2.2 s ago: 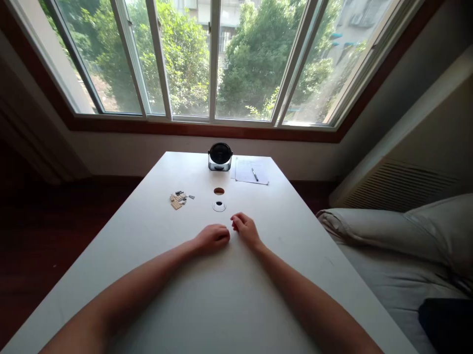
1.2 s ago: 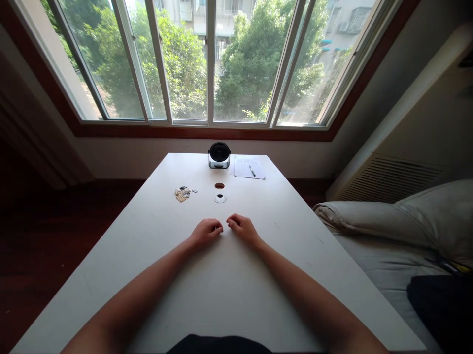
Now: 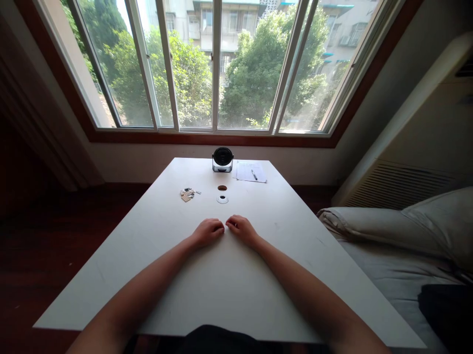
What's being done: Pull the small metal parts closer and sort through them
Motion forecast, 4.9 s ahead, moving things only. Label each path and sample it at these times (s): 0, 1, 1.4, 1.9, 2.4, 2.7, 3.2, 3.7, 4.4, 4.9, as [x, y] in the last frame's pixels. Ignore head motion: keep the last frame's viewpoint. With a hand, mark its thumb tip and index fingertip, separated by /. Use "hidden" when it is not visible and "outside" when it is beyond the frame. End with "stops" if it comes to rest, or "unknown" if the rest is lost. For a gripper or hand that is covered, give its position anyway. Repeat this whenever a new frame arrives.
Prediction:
left hand: [222, 230]/[222, 235] [220, 221]/[221, 222] [223, 218]/[221, 219] [220, 218]/[220, 220] [218, 217]/[218, 215] [219, 220]/[217, 209] unknown
right hand: [229, 225]/[228, 227] [229, 222]/[227, 223] [229, 223]/[227, 222] [228, 223]/[226, 219] [229, 222]/[227, 217] [228, 223]/[229, 211] stops

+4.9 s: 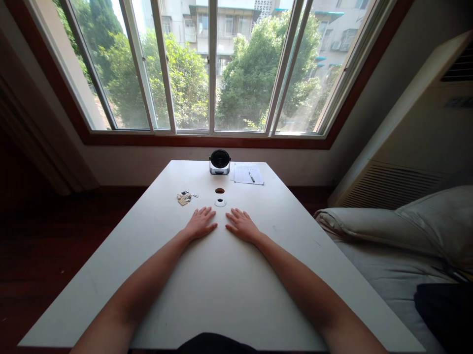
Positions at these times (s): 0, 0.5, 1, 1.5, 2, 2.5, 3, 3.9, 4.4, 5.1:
pile of small metal parts: [184, 198] [184, 198] [184, 198] [184, 198] [184, 198] [188, 198] [189, 195] [206, 206] [218, 214] [208, 223]
left hand: [217, 225]/[216, 213] [217, 225]/[216, 213] [217, 224]/[216, 213] [217, 224]/[216, 213] [216, 223]/[216, 213] [192, 201]/[192, 196] [196, 194]/[189, 186] [210, 211]/[213, 205] [217, 216]/[221, 204] [205, 211]/[205, 212]

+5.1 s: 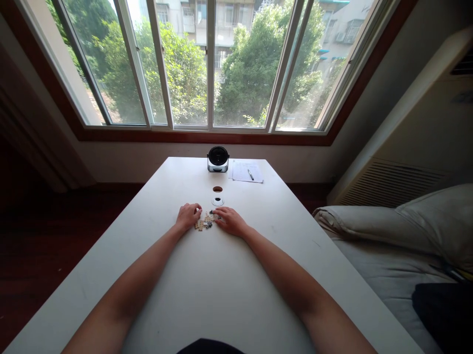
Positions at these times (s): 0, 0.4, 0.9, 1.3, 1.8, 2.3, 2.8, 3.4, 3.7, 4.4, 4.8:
pile of small metal parts: [205, 223] [207, 223] [207, 223] [207, 225] [206, 225] [208, 223] [208, 224] [211, 223] [216, 226] [214, 229] [219, 227]
left hand: [201, 210]/[202, 211] [207, 214]/[210, 212] [206, 214]/[207, 214] [204, 212]/[204, 211] [206, 215]/[206, 213] [204, 215]/[205, 214] [199, 223]/[201, 220] [206, 225]/[204, 219] [206, 218]/[204, 218] [198, 214]/[199, 213] [204, 219]/[206, 217]

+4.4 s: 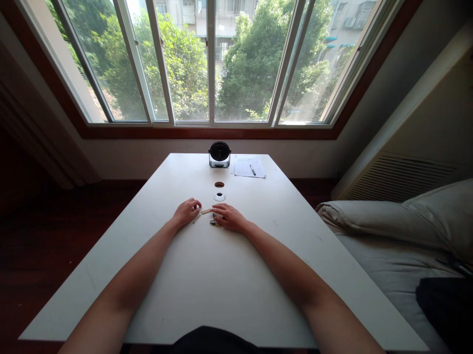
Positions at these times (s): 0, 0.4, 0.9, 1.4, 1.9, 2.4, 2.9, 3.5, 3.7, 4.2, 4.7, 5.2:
small flat brass piece: [206, 211] [210, 212] [217, 206] [221, 210] [221, 207] stops
left hand: [200, 209]/[201, 208] [206, 214]/[208, 212] [214, 208]/[213, 207] [218, 212]/[217, 209] [218, 209]/[217, 208] stops
right hand: [216, 219]/[210, 211] [215, 218]/[212, 215] [222, 206]/[220, 209] [230, 200]/[228, 203] [228, 204]/[226, 203] [224, 205]/[225, 205] stops

